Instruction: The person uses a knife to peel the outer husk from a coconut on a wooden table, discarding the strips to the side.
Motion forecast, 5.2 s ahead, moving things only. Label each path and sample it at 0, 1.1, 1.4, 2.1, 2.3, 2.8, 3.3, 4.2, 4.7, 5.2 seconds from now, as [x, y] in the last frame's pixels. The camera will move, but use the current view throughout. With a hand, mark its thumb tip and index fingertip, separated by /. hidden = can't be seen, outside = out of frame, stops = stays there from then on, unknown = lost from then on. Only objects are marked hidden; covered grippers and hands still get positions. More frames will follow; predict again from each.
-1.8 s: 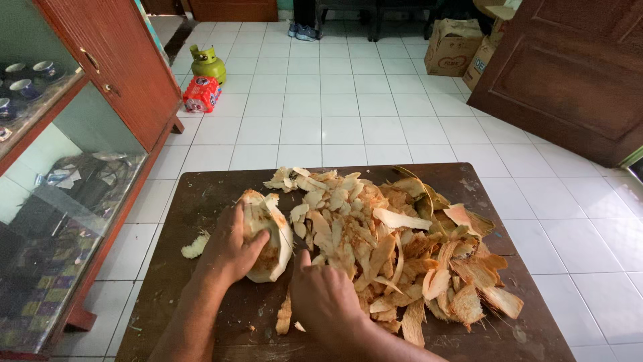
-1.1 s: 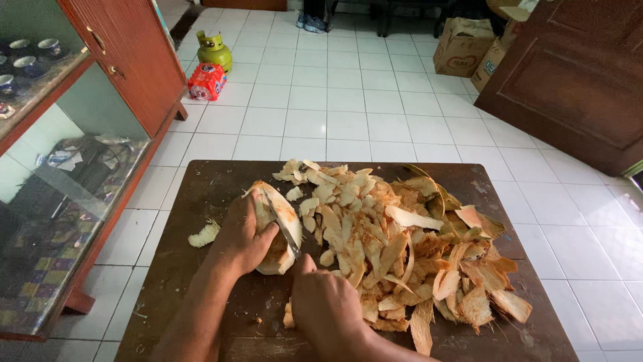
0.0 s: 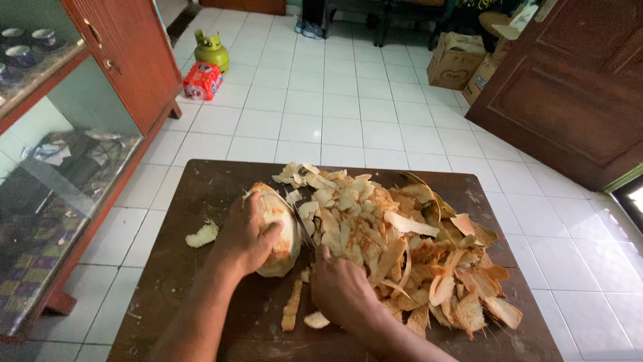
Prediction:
knife with a steel blade: [306, 233] [293, 224] [295, 222] [289, 212] [289, 216] [308, 205] [298, 229] [301, 232] [299, 224] [288, 234]
right hand: [316, 268]/[317, 247] [312, 281]/[302, 240] [309, 272]/[304, 229] [298, 262]/[302, 224] [305, 270]/[302, 230] [325, 254]/[322, 217] [309, 273]/[307, 236] [314, 271]/[310, 242] [315, 269]/[310, 232] [311, 287]/[303, 246]

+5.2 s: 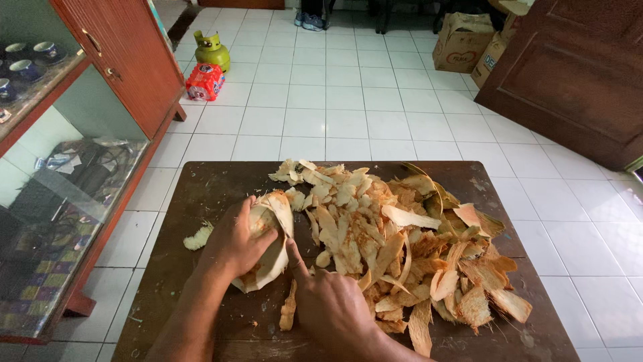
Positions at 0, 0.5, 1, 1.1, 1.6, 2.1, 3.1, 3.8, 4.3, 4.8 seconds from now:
partly peeled coconut: [262, 240] [262, 241] [257, 245] [258, 245] [264, 244] [266, 229] stops
knife with a steel blade: [285, 234] [299, 234] [300, 223] [302, 218] [305, 226] [292, 243] [283, 219] [297, 227] [297, 228] [319, 222]
left hand: [280, 227]/[249, 191] [265, 222]/[245, 198] [263, 215]/[246, 195] [266, 230]/[267, 206] [263, 219]/[262, 199] [265, 204]/[256, 191] [265, 202]/[257, 193] [268, 204]/[256, 193] [267, 207]/[255, 191] [266, 208]/[254, 197]
right hand: [311, 287]/[301, 246] [318, 276]/[307, 235] [318, 265]/[312, 229] [321, 264]/[316, 229] [318, 266]/[313, 229] [315, 296]/[304, 250] [313, 271]/[301, 231] [309, 271]/[305, 232] [315, 277]/[308, 238] [333, 258]/[335, 225]

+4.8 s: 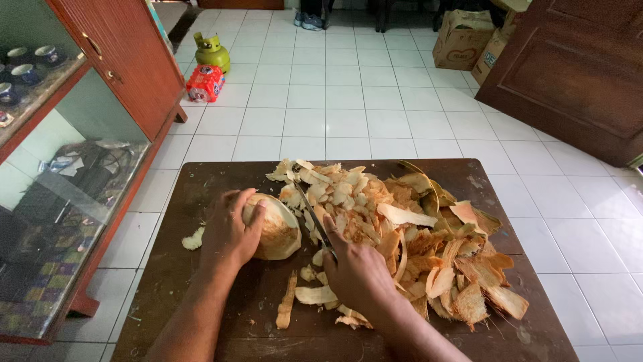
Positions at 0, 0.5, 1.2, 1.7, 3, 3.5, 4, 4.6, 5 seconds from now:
knife with a steel blade: [315, 219] [310, 247] [292, 230] [301, 232] [291, 215] [292, 215] [296, 219] [319, 208] [313, 230]
left hand: [263, 205]/[251, 194] [260, 204]/[249, 190] [262, 202]/[250, 192] [263, 203]/[250, 192] [264, 204]/[252, 191] [263, 203]/[251, 191] [265, 206]/[252, 193] [274, 207]/[260, 189] [281, 214]/[262, 192]
right hand: [329, 254]/[331, 222] [312, 266]/[324, 257] [314, 270]/[324, 262] [309, 258]/[320, 259] [309, 246]/[318, 240] [315, 249]/[318, 241] [319, 257]/[323, 258] [336, 245]/[344, 246] [329, 262]/[335, 249]

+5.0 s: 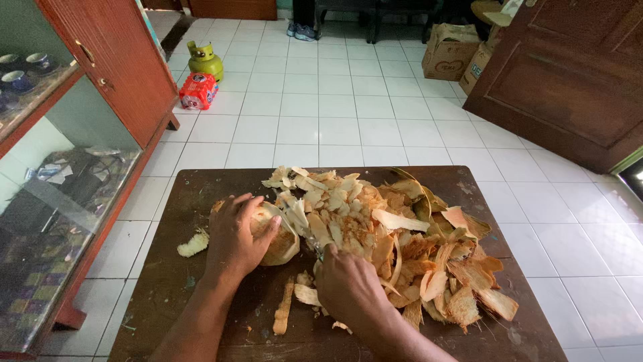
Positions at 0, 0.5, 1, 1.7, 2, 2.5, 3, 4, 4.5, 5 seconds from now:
partly peeled coconut: [264, 233] [266, 234] [260, 234] [257, 238] [254, 241] [255, 240] [253, 240] [259, 226] stops
knife with a steel blade: [309, 236] [314, 224] [293, 230] [311, 228] [285, 237] [269, 222] [280, 224] [289, 235] [275, 221] [276, 217]
left hand: [278, 221]/[259, 199] [274, 223]/[259, 202] [274, 219]/[252, 199] [258, 216]/[243, 196] [254, 217]/[245, 204] [256, 218]/[244, 205] [256, 219]/[244, 203] [267, 223]/[247, 190] [267, 220]/[246, 193] [268, 217]/[247, 192]
right hand: [325, 268]/[332, 255] [328, 260]/[322, 229] [314, 269]/[291, 230] [329, 265]/[322, 235] [310, 293]/[299, 245] [291, 273]/[282, 230] [300, 272]/[288, 234] [308, 285]/[302, 247] [303, 280]/[291, 234] [303, 272]/[289, 229]

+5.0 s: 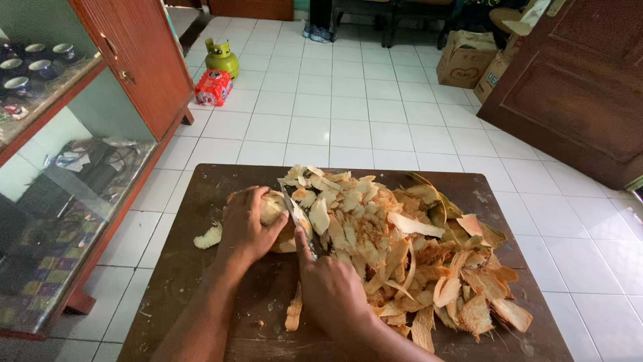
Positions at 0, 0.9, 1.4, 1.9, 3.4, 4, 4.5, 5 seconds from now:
knife with a steel blade: [293, 214] [305, 232] [294, 217] [305, 219] [305, 229] [303, 228] [309, 228] [318, 211]
left hand: [284, 214]/[265, 188] [282, 219]/[261, 192] [281, 219]/[261, 191] [281, 216]/[260, 189] [284, 225]/[263, 194] [288, 226]/[262, 195] [286, 227]/[261, 195] [291, 248]/[255, 204]
right hand: [318, 271]/[306, 228] [319, 279]/[315, 240] [312, 268]/[307, 229] [319, 263]/[314, 227] [322, 277]/[314, 240] [315, 276]/[313, 241] [322, 269]/[321, 241] [336, 267]/[340, 240]

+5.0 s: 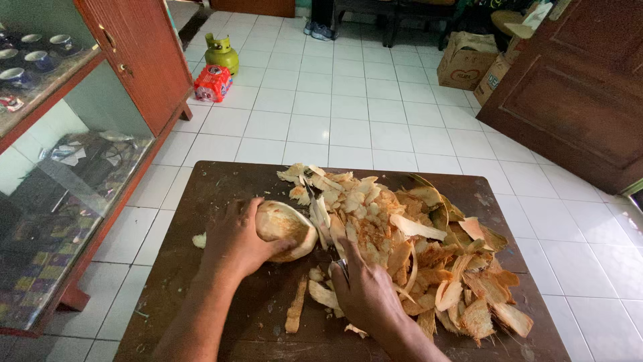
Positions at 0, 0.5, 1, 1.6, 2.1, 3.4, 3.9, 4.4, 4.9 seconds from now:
partly peeled coconut: [277, 231] [270, 244] [268, 253] [267, 256] [269, 256] [271, 253] stops
knife with a steel blade: [320, 211] [300, 233] [287, 233] [295, 225] [295, 241] [310, 241] [313, 229] [307, 229] [303, 226]
left hand: [292, 248]/[256, 202] [292, 259]/[257, 197] [291, 267]/[259, 240] [287, 256]/[253, 213] [287, 272]/[254, 225] [288, 266]/[255, 217] [285, 266]/[256, 212] [291, 252]/[263, 216] [295, 256]/[267, 216]
right hand: [337, 268]/[342, 241] [328, 264]/[344, 262] [303, 275]/[320, 262] [324, 263]/[334, 251] [322, 274]/[334, 277] [329, 272]/[327, 255] [330, 253]/[334, 269] [328, 267]/[331, 255] [312, 250]/[330, 254]

